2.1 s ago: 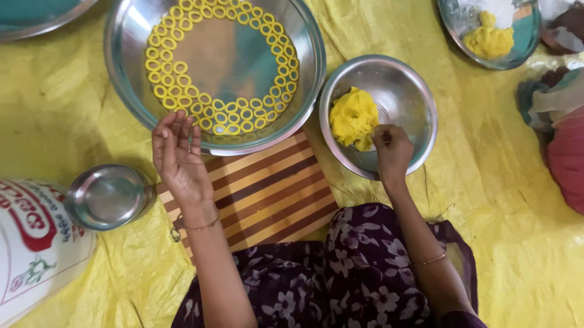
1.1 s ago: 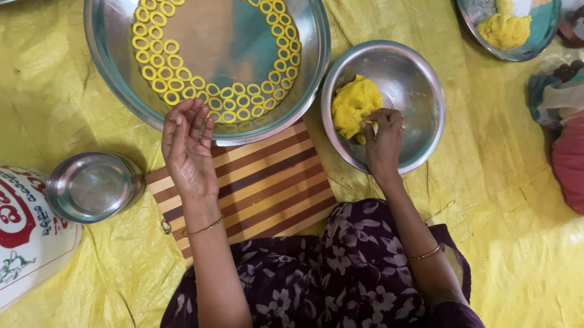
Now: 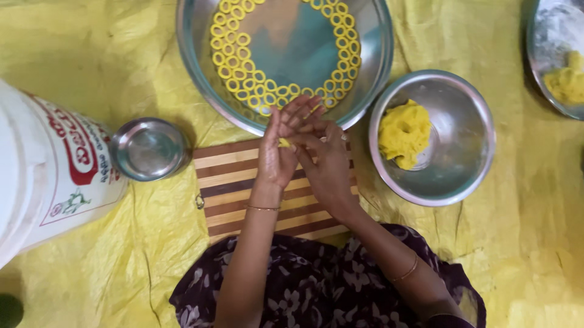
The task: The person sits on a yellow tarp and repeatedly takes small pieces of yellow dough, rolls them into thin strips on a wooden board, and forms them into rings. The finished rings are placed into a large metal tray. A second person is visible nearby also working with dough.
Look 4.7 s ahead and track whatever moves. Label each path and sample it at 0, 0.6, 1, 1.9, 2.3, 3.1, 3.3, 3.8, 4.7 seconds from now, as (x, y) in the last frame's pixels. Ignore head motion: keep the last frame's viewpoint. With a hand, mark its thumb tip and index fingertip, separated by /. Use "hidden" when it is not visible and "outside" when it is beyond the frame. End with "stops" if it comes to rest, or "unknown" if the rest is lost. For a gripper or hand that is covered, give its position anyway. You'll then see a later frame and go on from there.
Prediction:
small piece of yellow dough: (285, 142) (306, 153) hidden hidden (285, 181) hidden hidden hidden hidden
left hand: (271, 106)/(306, 96) (289, 122)/(311, 104) (264, 125)/(300, 108) (238, 102)/(226, 74) (191, 103)/(190, 85) (195, 103)/(199, 90) (196, 103)/(201, 91) (199, 104)/(205, 93) (201, 102)/(208, 91)
right hand: (298, 150)/(293, 135) (298, 113)/(303, 84) (265, 117)/(269, 81) (297, 169)/(286, 175) (275, 166)/(271, 147) (255, 184)/(242, 153) (250, 238)/(234, 217) (244, 236)/(231, 217) (248, 215)/(248, 203)

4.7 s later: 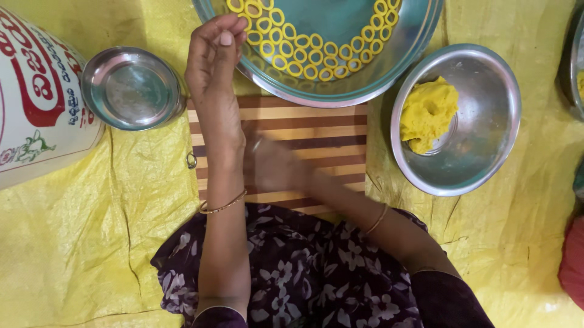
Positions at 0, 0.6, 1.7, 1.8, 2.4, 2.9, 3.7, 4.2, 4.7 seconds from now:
small piece of yellow dough: hidden hidden hidden hidden hidden (277, 150) (277, 150) (293, 164) hidden
right hand: (248, 178)/(249, 165) (240, 184)/(229, 168) (256, 151)/(266, 134) (249, 170)/(252, 153) (255, 150)/(251, 128) (264, 128)/(258, 95) (262, 130)/(259, 99) (258, 137)/(265, 125) (236, 170)/(232, 156)

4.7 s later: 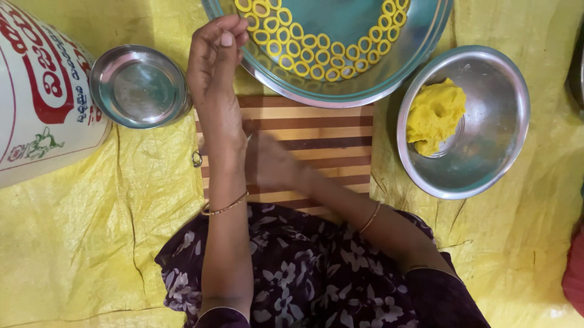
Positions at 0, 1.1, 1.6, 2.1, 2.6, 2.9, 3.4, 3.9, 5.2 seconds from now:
small piece of yellow dough: hidden hidden (272, 141) (271, 141) (262, 139) (263, 140) (329, 118) (344, 109) (343, 117)
left hand: (228, 36)/(237, 22) (225, 34)/(235, 21) (225, 37)/(235, 22) (231, 39)/(241, 24) (233, 40)/(241, 27) (244, 46)/(254, 34) (321, 103)/(325, 116) (324, 117)/(326, 116) (338, 124)/(340, 116)
right hand: (235, 170)/(230, 156) (211, 184)/(201, 158) (311, 158)/(313, 146) (285, 164)/(296, 157) (271, 152)/(278, 141) (276, 150)/(281, 143) (343, 128)/(344, 114) (362, 118)/(365, 107) (346, 124)/(359, 110)

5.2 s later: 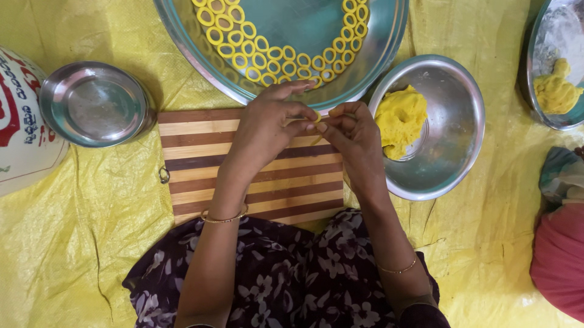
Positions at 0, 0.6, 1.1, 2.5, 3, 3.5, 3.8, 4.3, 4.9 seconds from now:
small piece of yellow dough: (318, 119) (281, 77) (282, 76) (312, 112) (315, 118) (310, 121) (310, 121) (313, 115) (308, 118)
left hand: (314, 126)/(315, 118) (271, 77)/(283, 71) (270, 74)/(281, 74) (308, 117)/(308, 114) (308, 129)/(309, 120) (307, 120)/(306, 120) (307, 121)/(307, 120) (305, 122)/(306, 117) (303, 115)/(302, 114)
right hand: (323, 126)/(334, 112) (407, 107)/(405, 98) (432, 115)/(436, 92) (317, 119)/(323, 104) (323, 117)/(325, 108) (318, 120)/(322, 110) (318, 122)/(321, 110) (323, 118)/(328, 104) (311, 120)/(316, 103)

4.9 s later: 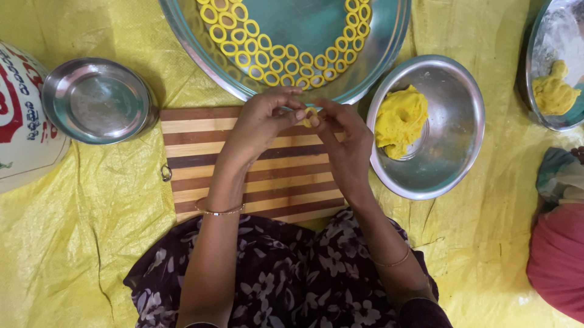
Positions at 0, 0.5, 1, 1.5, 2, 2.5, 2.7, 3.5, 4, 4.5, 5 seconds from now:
small piece of yellow dough: (310, 118) (309, 119) (309, 119) (311, 120) (308, 119) (306, 120) (307, 121) (302, 120) (299, 130) stops
left hand: (304, 114)/(304, 113) (306, 119)/(305, 112) (304, 117)/(302, 112) (305, 120)/(304, 103) (304, 117)/(304, 102) (301, 119)/(302, 101) (304, 119)/(304, 101) (301, 112)/(303, 95) (277, 79)/(280, 67) (262, 70)/(269, 59) (264, 68)/(270, 59)
right hand: (313, 119)/(319, 102) (315, 121)/(319, 110) (312, 121)/(318, 110) (314, 120)/(317, 112) (312, 119)/(320, 112) (312, 119)/(315, 105) (313, 118)/(314, 108) (319, 116)/(320, 103) (316, 130)/(315, 122) (311, 132)/(311, 125) (303, 137)/(305, 122)

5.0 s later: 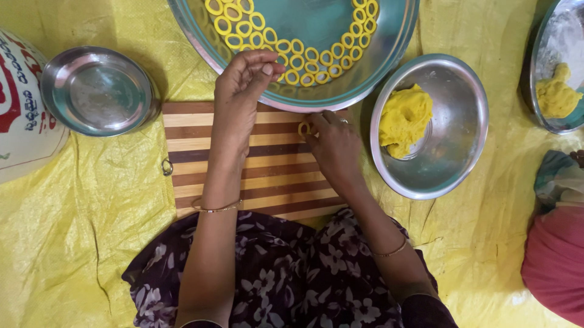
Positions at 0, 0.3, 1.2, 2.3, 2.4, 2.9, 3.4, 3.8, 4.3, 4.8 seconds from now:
small piece of yellow dough: (304, 129) (303, 129) (304, 132) outside outside outside outside hidden hidden hidden
left hand: (271, 65)/(277, 56) (271, 64)/(277, 55) (266, 63)/(273, 54) (200, 23)/(207, 10) (201, 23)/(208, 10) unknown
right hand: (308, 137)/(310, 121) (306, 135)/(309, 124) (311, 128)/(316, 125) outside outside outside (368, 168)/(373, 151) (483, 320)/(484, 310) (537, 325)/(525, 310) outside

